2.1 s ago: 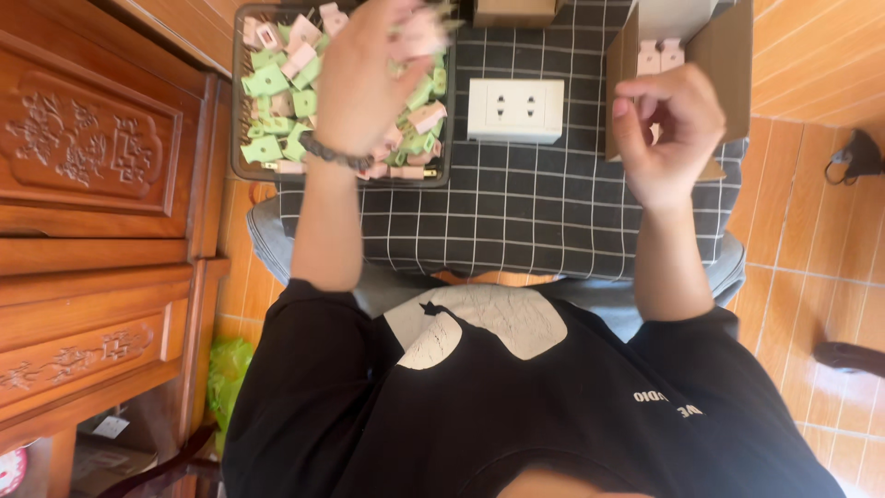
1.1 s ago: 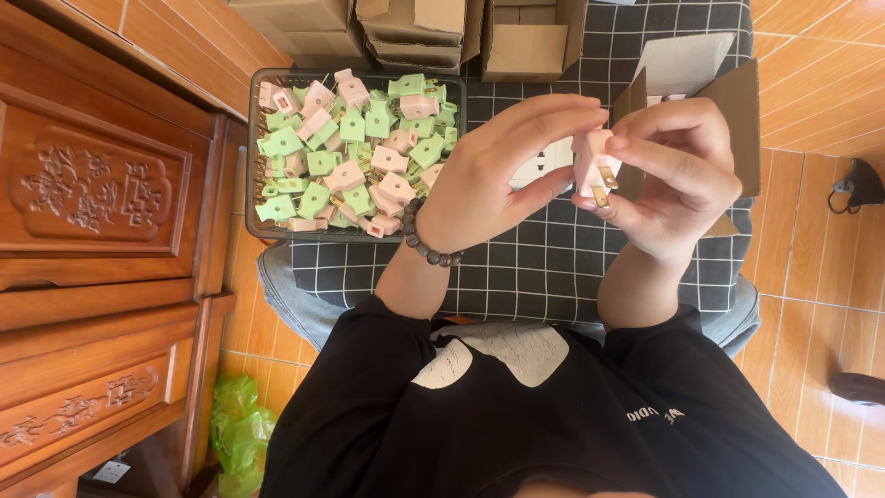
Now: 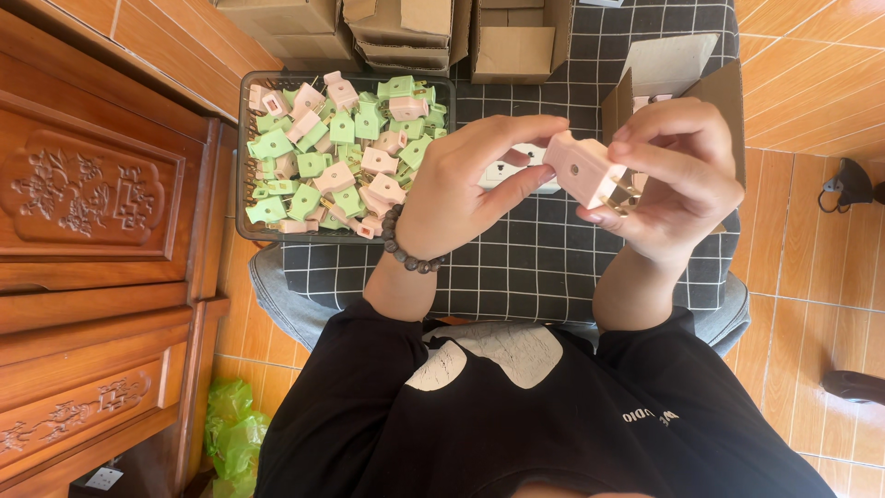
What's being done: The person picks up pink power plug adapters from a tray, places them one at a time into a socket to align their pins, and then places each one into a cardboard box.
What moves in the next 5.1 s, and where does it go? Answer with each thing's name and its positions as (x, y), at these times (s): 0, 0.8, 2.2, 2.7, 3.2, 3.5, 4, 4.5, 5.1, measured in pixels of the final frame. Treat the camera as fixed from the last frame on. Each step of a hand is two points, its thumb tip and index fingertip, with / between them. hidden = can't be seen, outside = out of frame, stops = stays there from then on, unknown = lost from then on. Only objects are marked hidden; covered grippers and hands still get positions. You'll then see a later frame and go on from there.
pink plug adapter: (582, 169) (584, 161) (570, 171) (584, 170) (579, 163) (594, 167) (589, 158) (586, 164) (568, 155)
left hand: (551, 168)/(559, 128) (584, 192)/(588, 131) (564, 209)/(561, 140) (586, 187)/(580, 137) (550, 174)/(565, 149) (562, 181)/(578, 167) (565, 174)/(562, 116) (562, 189)/(545, 98) (564, 176)/(561, 112)
right hand: (593, 208)/(616, 145) (597, 185)/(614, 117) (610, 194)/(606, 158) (585, 217)/(608, 168) (609, 192)/(619, 153) (640, 180)/(652, 159) (622, 198)/(657, 166) (636, 184)/(635, 141) (574, 178)/(590, 129)

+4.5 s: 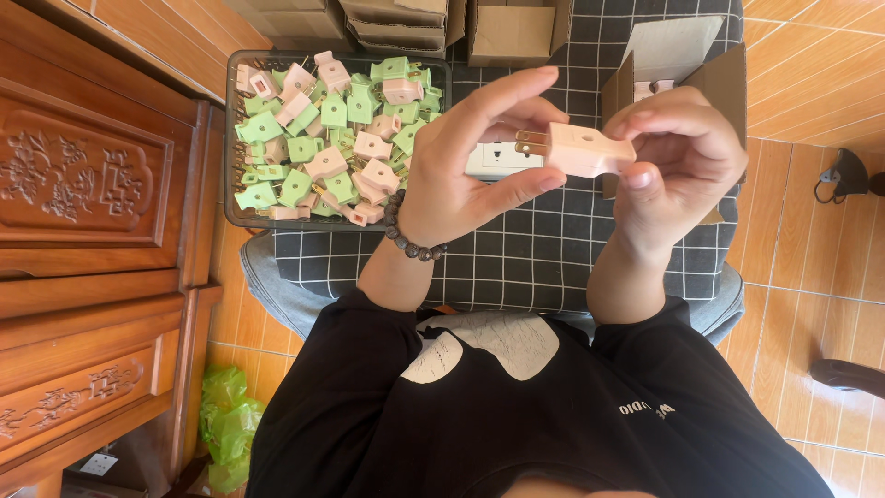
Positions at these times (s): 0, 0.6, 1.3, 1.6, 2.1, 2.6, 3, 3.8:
pink plug adapter: (588, 151) (569, 141) (582, 148) (571, 139) (545, 85) hidden hidden hidden
left hand: (563, 177)/(547, 79) (565, 164)/(564, 95) (584, 164)/(579, 107) (580, 166)/(576, 99) (552, 105)/(549, 57) (528, 129)/(528, 125) (550, 121)/(546, 134) unknown
right hand: (640, 173)/(639, 127) (575, 166)/(592, 114) (577, 185)/(595, 111) (606, 163)/(610, 101) (511, 156)/(529, 115) (505, 170)/(540, 105) (512, 170)/(547, 115) (510, 174)/(537, 122)

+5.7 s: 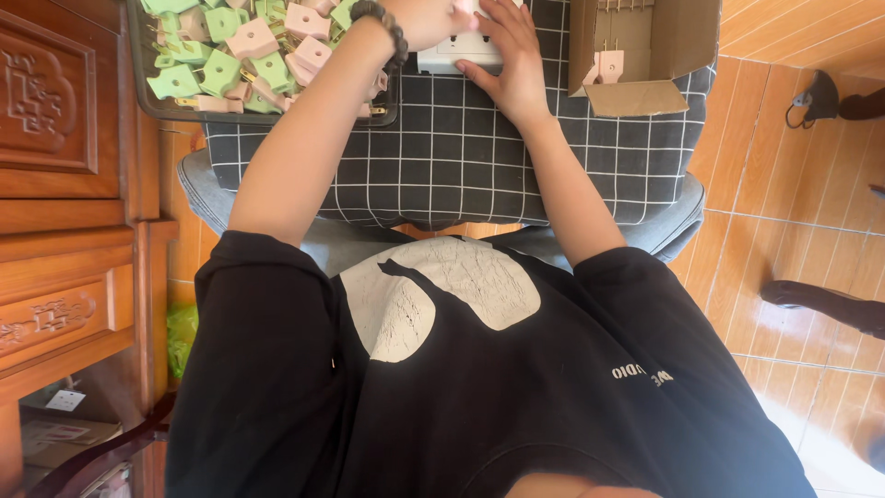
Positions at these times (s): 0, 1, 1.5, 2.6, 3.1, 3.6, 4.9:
pink plug adapter: (466, 8) (587, 45) (639, 61) (616, 67) (616, 67) hidden hidden
pink plug adapter: (252, 40) (252, 40) (252, 40) hidden outside outside outside
left hand: (471, 28)/(452, 27) (484, 158)/(487, 135) (479, 162)/(485, 153) (274, 26)/(293, 16) (275, 4)/outside (465, 4)/outside outside

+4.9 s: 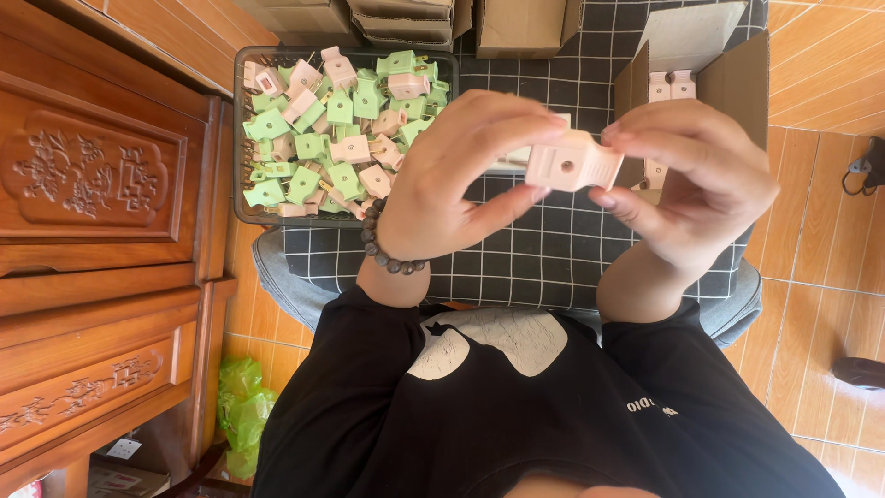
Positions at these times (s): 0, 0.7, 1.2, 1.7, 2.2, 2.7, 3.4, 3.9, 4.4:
left hand: (548, 172)/(558, 125) (569, 199)/(567, 129) (563, 192)/(571, 135) (569, 181)/(563, 115) (553, 190)/(553, 136) (552, 203)/(552, 147) (551, 195)/(551, 141) (536, 164)/(544, 156) (561, 189)/(565, 156)
right hand: (590, 196)/(613, 150) (560, 161)/(563, 132) (565, 169)/(584, 115) (575, 197)/(601, 136) (602, 196)/(621, 127) (608, 198)/(616, 135) (598, 204)/(628, 136) (592, 184)/(610, 146) (603, 163)/(588, 113)

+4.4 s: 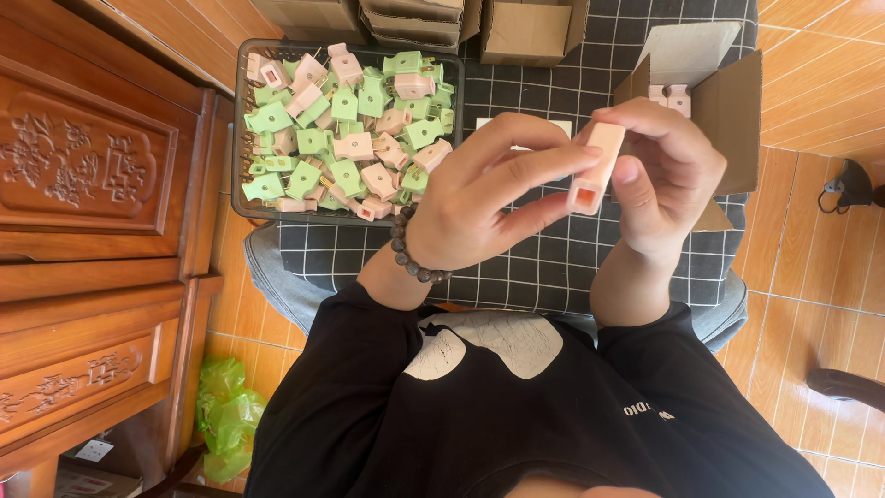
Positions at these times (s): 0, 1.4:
pink plug adapter: (596, 166) (593, 186)
left hand: (579, 186)/(589, 153) (584, 219)/(581, 136)
right hand: (621, 163)/(605, 115) (660, 169)/(557, 141)

